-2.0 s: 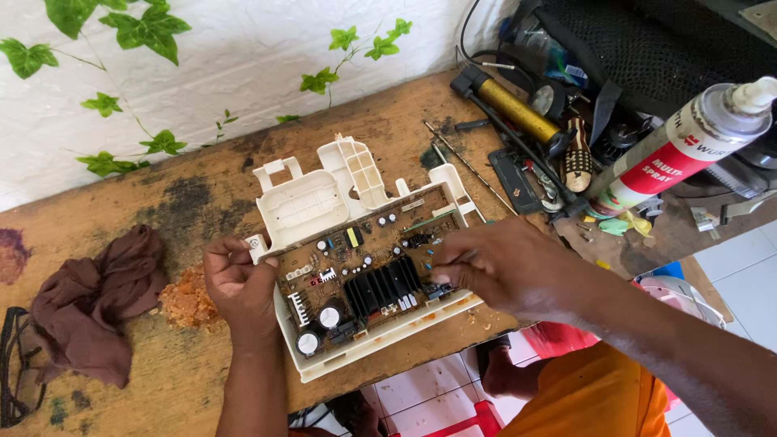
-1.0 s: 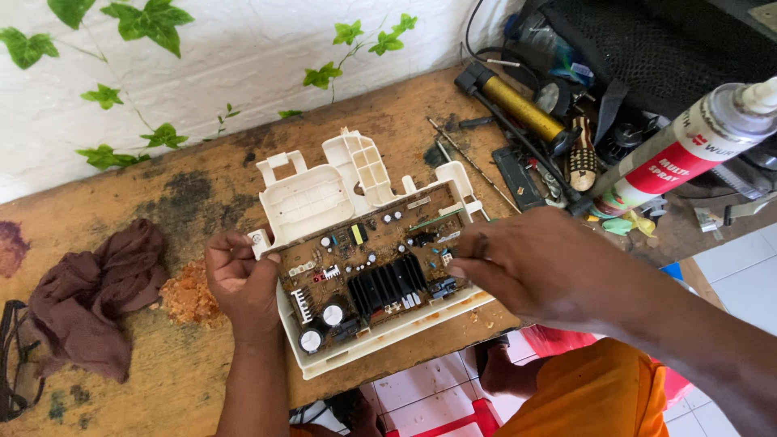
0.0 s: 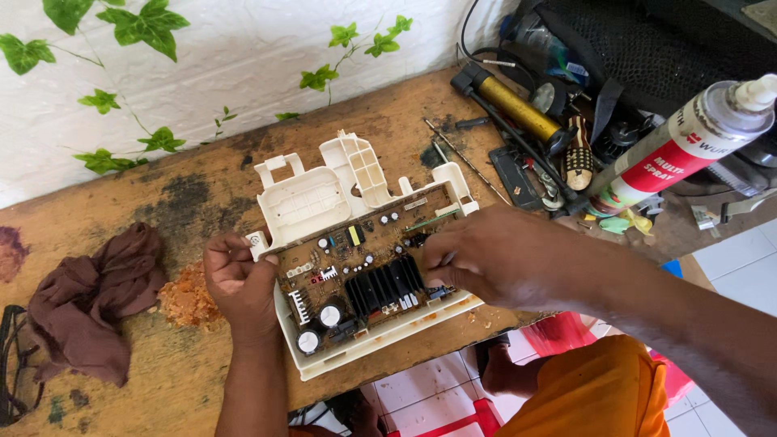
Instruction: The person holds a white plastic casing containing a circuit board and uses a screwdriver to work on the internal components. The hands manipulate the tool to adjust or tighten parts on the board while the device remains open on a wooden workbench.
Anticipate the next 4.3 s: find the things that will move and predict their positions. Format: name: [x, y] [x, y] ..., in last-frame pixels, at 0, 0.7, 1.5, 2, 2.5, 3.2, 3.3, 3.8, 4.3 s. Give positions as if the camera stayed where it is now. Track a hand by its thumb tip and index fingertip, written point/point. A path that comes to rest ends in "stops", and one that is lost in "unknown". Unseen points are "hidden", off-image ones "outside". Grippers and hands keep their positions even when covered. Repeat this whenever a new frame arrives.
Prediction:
thin metal tool: [444, 261] [445, 221] [447, 230] [441, 245] [443, 248] [447, 258] [447, 251] [432, 237] [439, 229]
right hand: [436, 281]/[435, 282] [435, 234]/[433, 248] [430, 252]/[471, 260] [426, 265]/[442, 269] [426, 267]/[438, 277] [437, 277]/[437, 282] [436, 268]/[432, 275] [421, 236]/[422, 250] [433, 213]/[429, 234]

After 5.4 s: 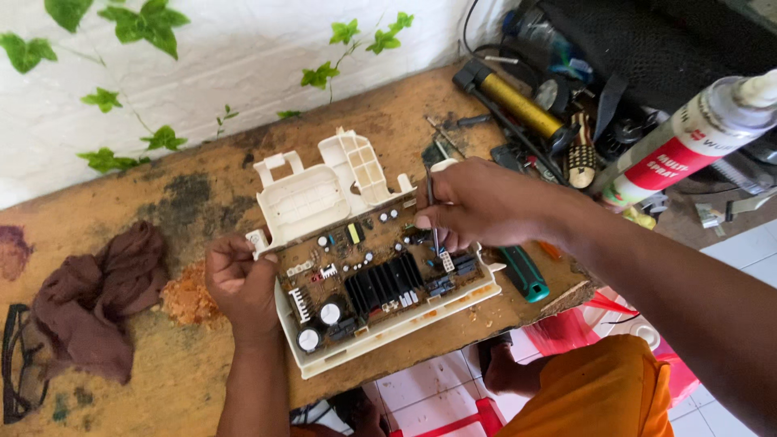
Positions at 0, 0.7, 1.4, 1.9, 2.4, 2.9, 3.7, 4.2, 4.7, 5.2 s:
thin metal tool: [432, 214] [438, 228] [430, 220] [401, 245] [475, 231] [487, 237] [506, 247] [473, 243] [493, 229] [494, 225]
right hand: [421, 221]/[429, 236] [428, 239]/[424, 247] [425, 220]/[431, 235] [403, 245]/[412, 246] [453, 235]/[457, 251] [429, 267]/[437, 274] [488, 242]/[485, 256] [450, 246]/[457, 265] [471, 225]/[475, 239] [481, 215]/[480, 230]

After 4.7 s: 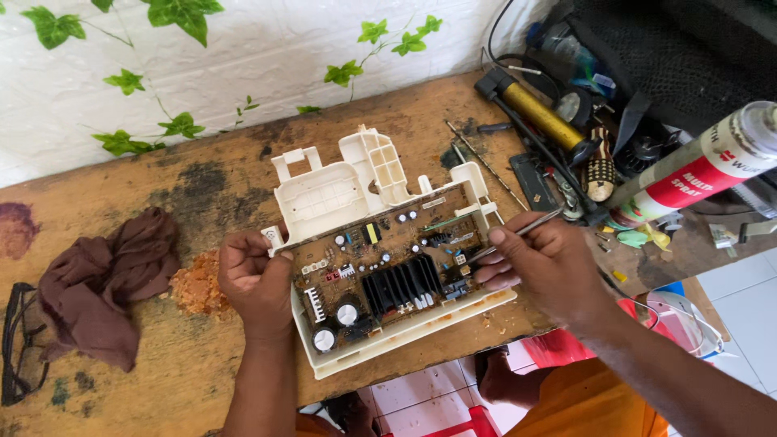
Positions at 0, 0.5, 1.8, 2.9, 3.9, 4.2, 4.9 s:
thin metal tool: [512, 237] [512, 233] [510, 240] [536, 283] [557, 298] [580, 306] [535, 267]
left hand: [291, 253]/[268, 246] [293, 252]/[268, 245] [285, 253]/[267, 247] [284, 257]/[264, 248] [314, 277]/[270, 204] [303, 267]/[260, 212] [297, 275]/[282, 223]
right hand: [490, 231]/[492, 246] [500, 222]/[497, 237] [495, 253]/[487, 272] [523, 296]/[518, 297] [539, 302]/[525, 304] [556, 311]/[546, 306] [506, 275]/[504, 269]

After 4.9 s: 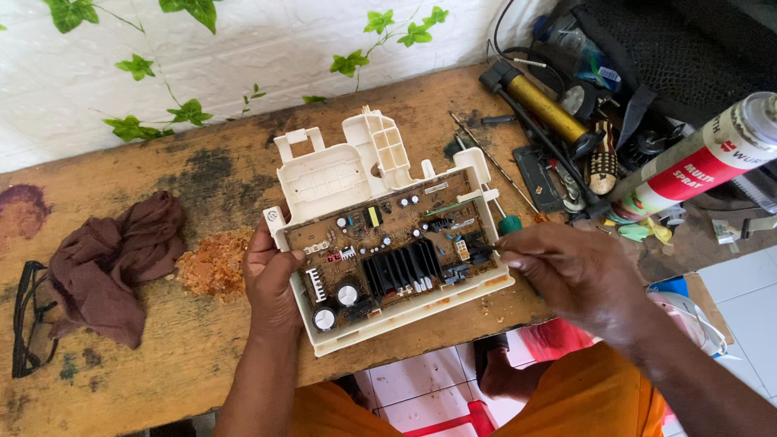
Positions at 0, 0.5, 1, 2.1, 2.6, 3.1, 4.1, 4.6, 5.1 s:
thin metal tool: [534, 252] [546, 247] [554, 265] [545, 265] [527, 241] [535, 252] [542, 206] [536, 253] [520, 197]
right hand: [506, 261]/[503, 254] [523, 255]/[515, 242] [532, 265]/[521, 267] [522, 270]/[516, 270] [514, 238]/[507, 245] [535, 254]/[520, 255] [538, 197]/[533, 211] [522, 262]/[571, 244] [499, 205]/[500, 212]

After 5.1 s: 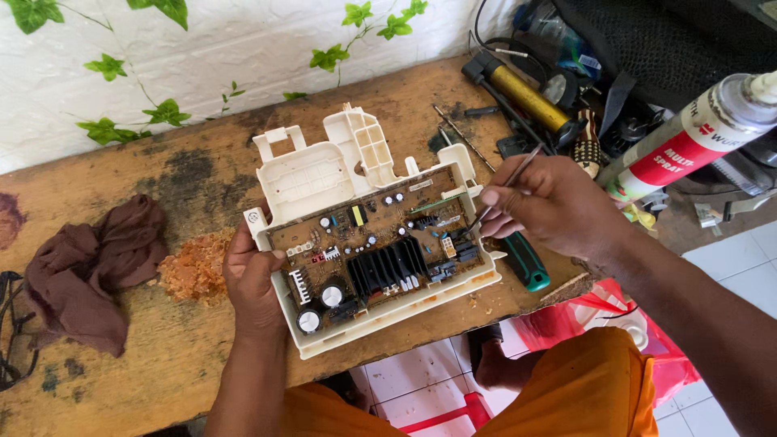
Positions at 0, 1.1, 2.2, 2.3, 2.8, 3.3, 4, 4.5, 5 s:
thin metal tool: [504, 188] [511, 241] [511, 251] [511, 252] [510, 225] [502, 262] [503, 215] [511, 223] [520, 231]
right hand: [483, 197]/[484, 204] [506, 254]/[484, 251] [501, 259]/[483, 261] [494, 269]/[485, 262] [501, 235]/[493, 231] [511, 262]/[479, 267] [492, 227]/[484, 226] [498, 262]/[477, 255] [511, 243]/[517, 217]

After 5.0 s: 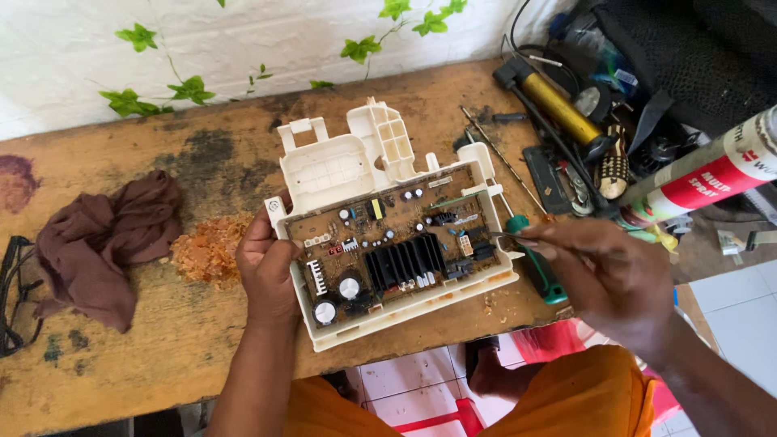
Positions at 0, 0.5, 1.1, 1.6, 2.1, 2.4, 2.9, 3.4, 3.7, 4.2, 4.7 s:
thin metal tool: [552, 243] [542, 229] hidden hidden hidden [515, 252] [534, 227] [521, 209] [517, 236] [527, 284] [541, 221]
right hand: [540, 254]/[552, 228] [526, 238]/[517, 228] [511, 249]/[487, 244] [520, 279]/[506, 269] [511, 278]/[498, 270] [509, 258]/[501, 264] [518, 232]/[513, 229] [508, 221]/[502, 233] [509, 250]/[501, 243] [509, 278]/[504, 271] [521, 237]/[509, 234]

